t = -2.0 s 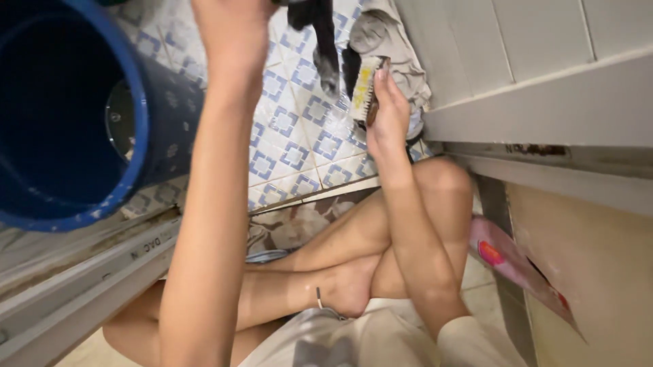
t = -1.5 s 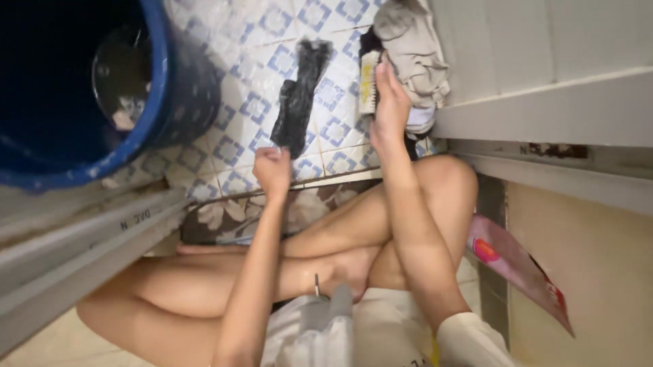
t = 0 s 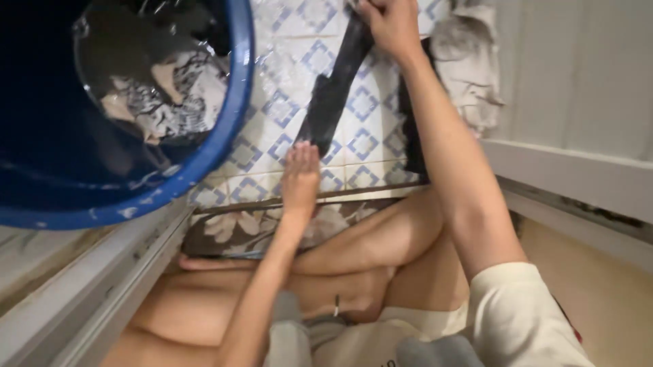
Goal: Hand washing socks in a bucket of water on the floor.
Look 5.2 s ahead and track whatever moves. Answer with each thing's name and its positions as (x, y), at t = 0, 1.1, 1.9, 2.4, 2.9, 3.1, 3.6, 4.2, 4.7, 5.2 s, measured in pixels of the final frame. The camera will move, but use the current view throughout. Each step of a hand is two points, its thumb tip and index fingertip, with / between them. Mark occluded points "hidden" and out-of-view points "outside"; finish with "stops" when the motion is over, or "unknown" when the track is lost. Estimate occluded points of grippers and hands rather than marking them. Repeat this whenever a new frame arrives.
black sock: (332, 92) (329, 132) hidden hidden (344, 39) (348, 43) (343, 37) (339, 31) (345, 139) (335, 152)
wooden scrub brush: (359, 6) (370, 74) stops
left hand: (312, 165)/(311, 148) (336, 168)/(345, 146) (304, 192)/(300, 198) (303, 192)/(299, 199) (330, 142)/(304, 115) (378, 33)/(335, 10) (345, 44)/(319, 24) (308, 63)/(291, 26) (341, 156)/(334, 121) (285, 128)/(283, 115)
right hand: (368, 13)/(377, 12) (341, 101)/(322, 94) outside/(326, 18) unknown

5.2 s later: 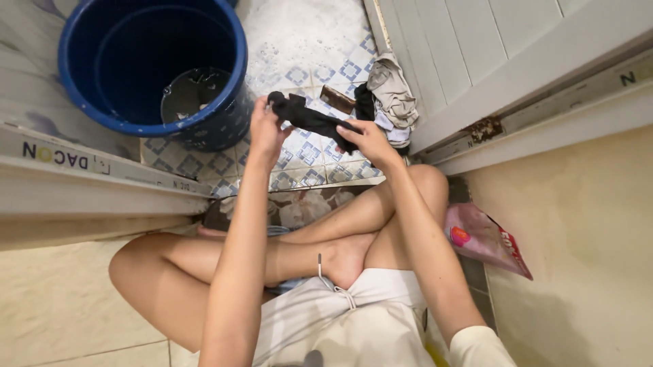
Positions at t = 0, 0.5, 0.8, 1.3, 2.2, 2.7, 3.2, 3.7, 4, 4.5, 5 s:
black sock: (312, 120) (321, 110) (312, 120) (334, 109) (407, 76) (405, 81) stops
beige sock: (207, 86) (207, 86) (207, 86) (207, 86) (207, 86) (207, 86) (207, 86) (222, 90) (228, 87) (243, 6) (321, 67)
blue plastic bucket: (158, 69) (158, 69) (158, 69) (158, 69) (158, 69) (158, 69) (197, 53) (218, 60) (217, 63) (164, 48) (160, 76)
left hand: (279, 104)/(278, 97) (313, 103)/(305, 95) (302, 111)/(293, 102) (336, 103)/(322, 56) (401, 74)/(389, 33) (378, 57)/(371, 21) (262, 131)/(263, 129) (272, 148)/(266, 132) (271, 144)/(265, 129) (237, 118)/(242, 120) (295, 108)/(275, 85)
right hand: (338, 129)/(335, 136) (323, 133)/(335, 89) (353, 113)/(345, 97) (338, 134)/(338, 117) (400, 109)/(411, 91) (380, 113)/(397, 87) (310, 69)/(304, 49) (230, 90)/(221, 81) (235, 85)/(229, 81) outside (329, 53)/(329, 38)

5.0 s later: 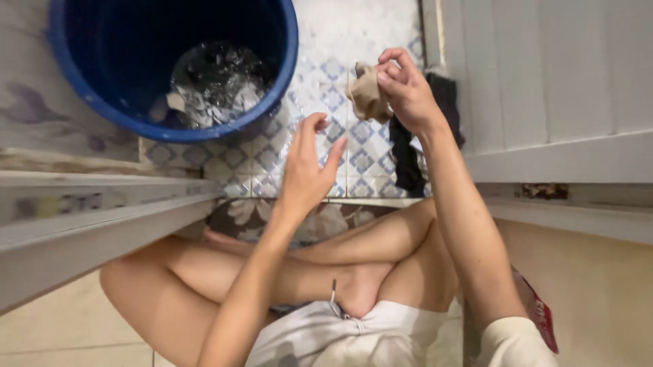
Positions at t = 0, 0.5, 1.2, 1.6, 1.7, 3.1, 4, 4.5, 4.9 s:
beige sock: (369, 94) (350, 136) (332, 123) (333, 128) (334, 128) (345, 161) (335, 179) (334, 176) (334, 170)
left hand: (335, 137)/(316, 109) (339, 131)/(336, 119) (311, 103)/(306, 100) (346, 150)/(329, 135) (342, 149)/(330, 135) (328, 159)/(324, 150) (327, 182)/(320, 168) (325, 181)/(326, 169) (323, 172)/(330, 163)
right hand: (379, 77)/(382, 59) (368, 137)/(367, 126) (350, 150)/(353, 133) (351, 145)/(348, 135) (352, 142)/(349, 134) (364, 162)/(366, 156) (343, 178)/(346, 174) (341, 178)/(338, 166) (345, 166)/(341, 160)

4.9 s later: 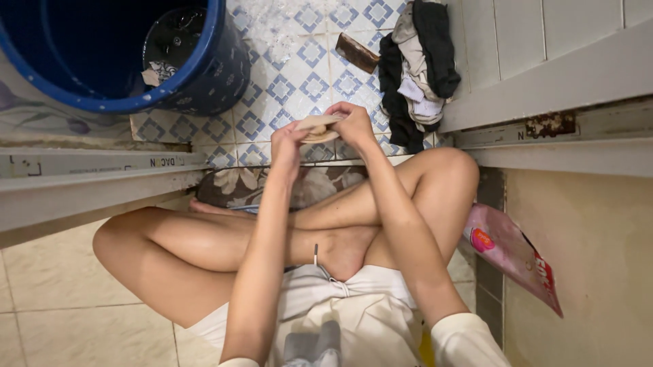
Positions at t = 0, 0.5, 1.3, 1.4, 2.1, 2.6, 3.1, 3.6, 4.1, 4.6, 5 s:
wooden scrub brush: (357, 53) (357, 53) (357, 53) (357, 53) (357, 53) (359, 39) (342, 65) (332, 87) (329, 2) outside (331, 37)
beige sock: (317, 127) (319, 115) (318, 103) (320, 103) (311, 101) (310, 72) (320, 81) (335, 69) (321, 39) (317, 43) (317, 74)
left hand: (304, 130)/(312, 120) (314, 99)/(326, 101) (269, 90)/(269, 92) (267, 86)/(269, 89) (296, 51)/(293, 52) (330, 128)/(326, 107) (331, 131)/(330, 112) (331, 131)/(330, 113) (331, 122)/(326, 93) (332, 122)/(322, 94) (325, 121)/(324, 100)
right hand: (329, 123)/(325, 117) (339, 100)/(323, 101) (369, 106)/(366, 99) (372, 105)/(369, 103) (333, 124)/(334, 126) (361, 65)/(368, 27) (337, 81)/(339, 49) (339, 97)/(333, 88) (337, 11)/outside (333, 13)/outside (340, 50)/(332, 32)

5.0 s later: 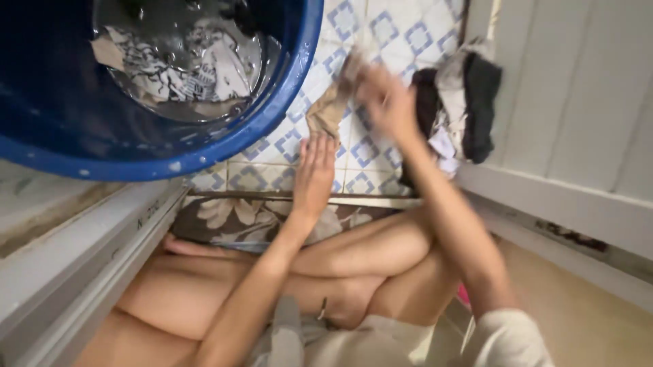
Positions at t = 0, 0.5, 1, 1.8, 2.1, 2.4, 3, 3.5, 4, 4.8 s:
wooden scrub brush: (357, 73) (354, 64) (345, 17) (346, 29) (317, 129) (357, 10) (354, 0) (347, 88) (328, 87) (332, 137)
beige sock: (329, 108) (332, 113) (333, 94) (332, 100) (328, 105) (343, 104) (336, 106) (333, 124) (327, 98) (336, 120)
left hand: (329, 164)/(331, 139) (322, 170)/(324, 148) (326, 173)/(327, 142) (328, 176)/(323, 144) (329, 174)/(322, 146) (331, 178)/(326, 146) (329, 178)/(327, 149) (328, 174)/(325, 155) (329, 157)/(331, 142) (327, 168)/(332, 155)
right hand: (365, 93)/(362, 70) (352, 86)/(352, 55) (348, 50)/(340, 21) (348, 47)/(344, 21) (331, 141)/(316, 120) (353, 29)/(346, 2) (356, 31)/(352, 1) (353, 105)/(344, 81) (337, 105)/(328, 80) (325, 145)/(328, 121)

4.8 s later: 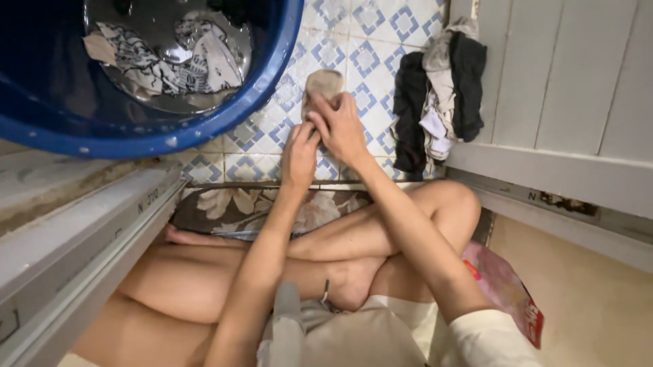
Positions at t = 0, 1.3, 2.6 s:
wooden scrub brush: (318, 106) hidden (325, 20)
beige sock: (322, 92) (325, 109) (316, 83)
left hand: (317, 141)/(321, 128) (321, 149)/(324, 140) (318, 165)/(308, 138)
right hand: (312, 117)/(314, 92) (330, 15)/(337, 10) (327, 45)/(313, 15)

